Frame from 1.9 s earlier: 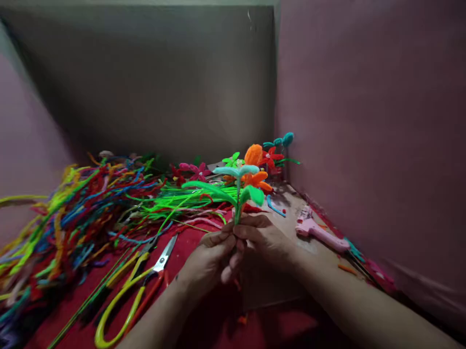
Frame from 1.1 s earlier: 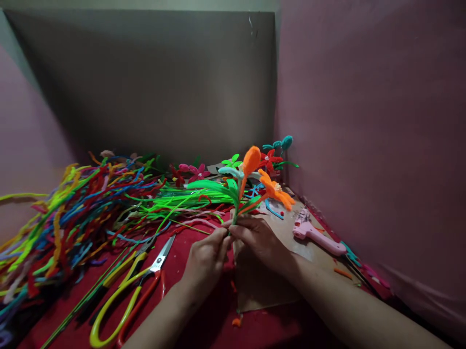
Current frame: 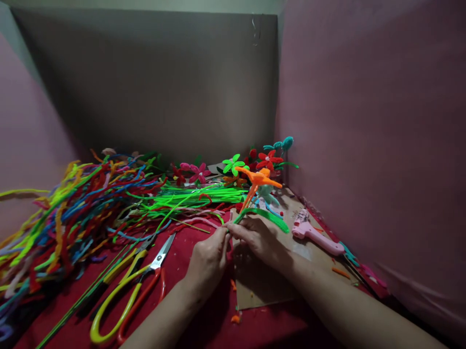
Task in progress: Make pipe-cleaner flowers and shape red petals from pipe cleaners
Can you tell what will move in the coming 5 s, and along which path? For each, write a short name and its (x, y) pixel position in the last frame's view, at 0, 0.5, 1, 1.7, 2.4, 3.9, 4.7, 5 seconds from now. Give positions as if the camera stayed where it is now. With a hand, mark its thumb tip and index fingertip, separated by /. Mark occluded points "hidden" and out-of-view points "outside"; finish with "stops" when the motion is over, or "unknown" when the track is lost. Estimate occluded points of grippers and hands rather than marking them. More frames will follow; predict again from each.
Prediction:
orange and pale blue pipe-cleaner flower sprig with green leaves: (252, 198) (245, 189) (244, 190) (237, 191) (238, 200) (247, 201) stops
scissors with yellow and red handles: (142, 277) (142, 277) (142, 277) (142, 277) (142, 277) hidden (217, 297) (216, 300)
left hand: (232, 238)/(234, 239) (231, 232)/(236, 234) (238, 236)/(238, 248) (233, 232)/(236, 241) (234, 234)/(234, 247) unknown
right hand: (230, 226)/(232, 242) (232, 227)/(224, 237) (234, 223)/(230, 233) (231, 228)/(237, 236) (235, 230)/(235, 242) (242, 214)/(238, 230) stops

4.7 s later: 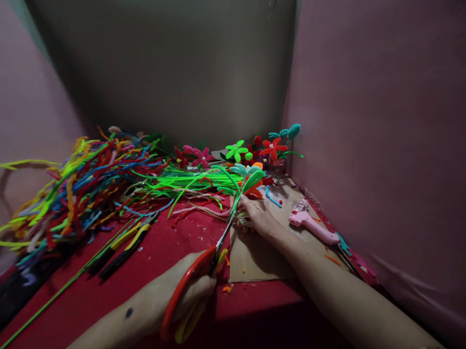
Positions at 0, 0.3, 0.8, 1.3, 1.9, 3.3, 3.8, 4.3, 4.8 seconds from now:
orange and pale blue pipe-cleaner flower sprig with green leaves: (244, 183) (244, 184) (245, 184) (246, 183) (245, 189) (245, 190) (244, 188) (243, 184) (227, 171)
scissors with yellow and red handles: (208, 264) (206, 266) (210, 267) (212, 262) (152, 251) (148, 240) stops
small tape roll with white perforated core: (243, 222) (244, 222) (245, 222) (246, 222) (246, 222) (249, 220) (249, 217) (248, 223) (247, 231)
left hand: (210, 286)/(216, 271) (219, 294)/(222, 284) (213, 293)/(215, 292) (224, 271)/(223, 278) (154, 255)/(151, 246) (240, 228)/(243, 220) (229, 235)/(230, 237) (233, 209)/(229, 214) (231, 203)/(221, 208)
right hand: (241, 196)/(234, 214) (241, 196)/(235, 213) (241, 196)/(237, 213) (241, 196)/(238, 216) (238, 197)/(231, 211) (243, 194)/(233, 209) (242, 198)/(234, 212) (237, 226)/(239, 225) (221, 210)/(222, 207)

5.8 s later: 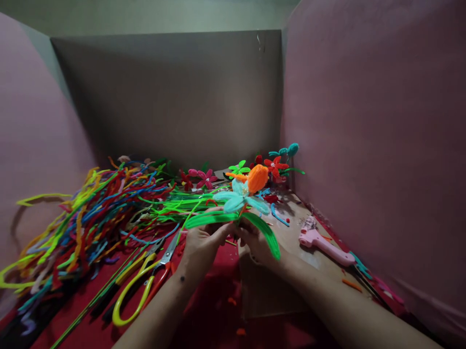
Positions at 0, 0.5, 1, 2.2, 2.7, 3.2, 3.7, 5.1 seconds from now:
orange and pale blue pipe-cleaner flower sprig with green leaves: (240, 201) (240, 193) (226, 199) (230, 202) (233, 201) (234, 197) (239, 199) (241, 193)
left hand: (235, 223)/(231, 232) (231, 225)/(228, 221) (232, 218)/(225, 210) (237, 218)/(234, 221) (239, 220)/(237, 222) (240, 219)/(234, 209) (243, 223)/(244, 222) (235, 223)/(234, 224)
right hand: (234, 228)/(234, 236) (238, 228)/(244, 235) (241, 233)/(240, 238) (236, 230)/(229, 235) (237, 229)/(230, 232) (238, 227)/(235, 232) (239, 227)/(232, 228) (247, 214)/(246, 223)

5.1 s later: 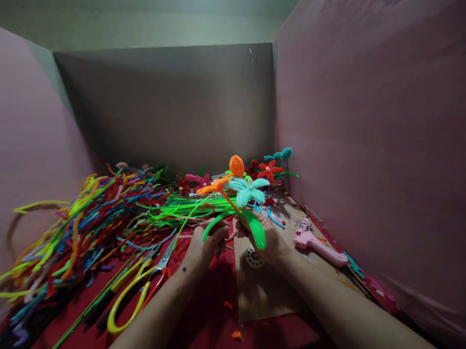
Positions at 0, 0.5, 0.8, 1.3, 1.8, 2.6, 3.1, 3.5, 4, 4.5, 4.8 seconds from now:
orange and pale blue pipe-cleaner flower sprig with green leaves: (237, 197) (234, 194) (232, 204) (244, 194) (249, 194) (248, 194) stops
left hand: (231, 226)/(230, 228) (233, 228)/(234, 227) (232, 230)/(233, 227) (235, 234)/(234, 234) (238, 235)/(235, 235) (236, 235)/(234, 234) (237, 236)/(234, 235) (236, 236)/(235, 236) (236, 235)/(236, 237) (238, 238)/(235, 248) (240, 239)/(235, 248)

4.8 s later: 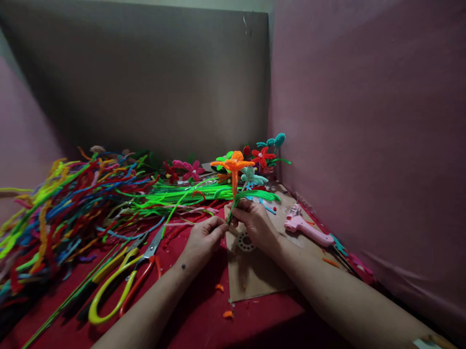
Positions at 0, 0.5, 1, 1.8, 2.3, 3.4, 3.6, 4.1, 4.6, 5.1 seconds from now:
orange and pale blue pipe-cleaner flower sprig with green leaves: (237, 180) (231, 180) (231, 182) (228, 190) (227, 189) (214, 180) (212, 179) (215, 182) stops
left hand: (231, 224)/(226, 234) (236, 227)/(234, 236) (235, 227)/(232, 236) (233, 228)/(232, 232) (230, 234)/(229, 239) (224, 224)/(223, 231) (220, 219)/(221, 228) (219, 220)/(218, 227) (222, 222)/(219, 230) (222, 225)/(222, 232)
right hand: (232, 210)/(231, 212) (230, 211)/(228, 214) (227, 215)/(224, 217) (225, 216)/(226, 216) (230, 214)/(224, 202) (260, 190)/(259, 173) (258, 195)/(259, 174) (248, 192)/(243, 193) (240, 198)/(237, 188) (246, 193)/(241, 180)

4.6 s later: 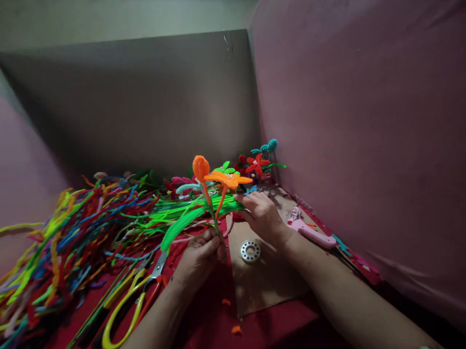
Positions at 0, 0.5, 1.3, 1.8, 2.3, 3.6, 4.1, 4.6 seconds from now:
orange and pale blue pipe-cleaner flower sprig with green leaves: (213, 198) (213, 200) (202, 203) (205, 210) (225, 206) (243, 199) (238, 201) (236, 208)
left hand: (222, 237)/(220, 245) (222, 240)/(223, 247) (216, 239)/(216, 248) (222, 240)/(220, 248) (230, 243)/(232, 251) (258, 294)/(266, 280) (187, 203)/(193, 217) (196, 208)/(196, 225)
right hand: (237, 210)/(234, 200) (243, 204)/(236, 192) (247, 204)/(245, 212) (242, 209)/(243, 219) (221, 235)/(228, 243) (236, 216)/(237, 226) (227, 223)/(226, 226) (228, 228)/(227, 233)

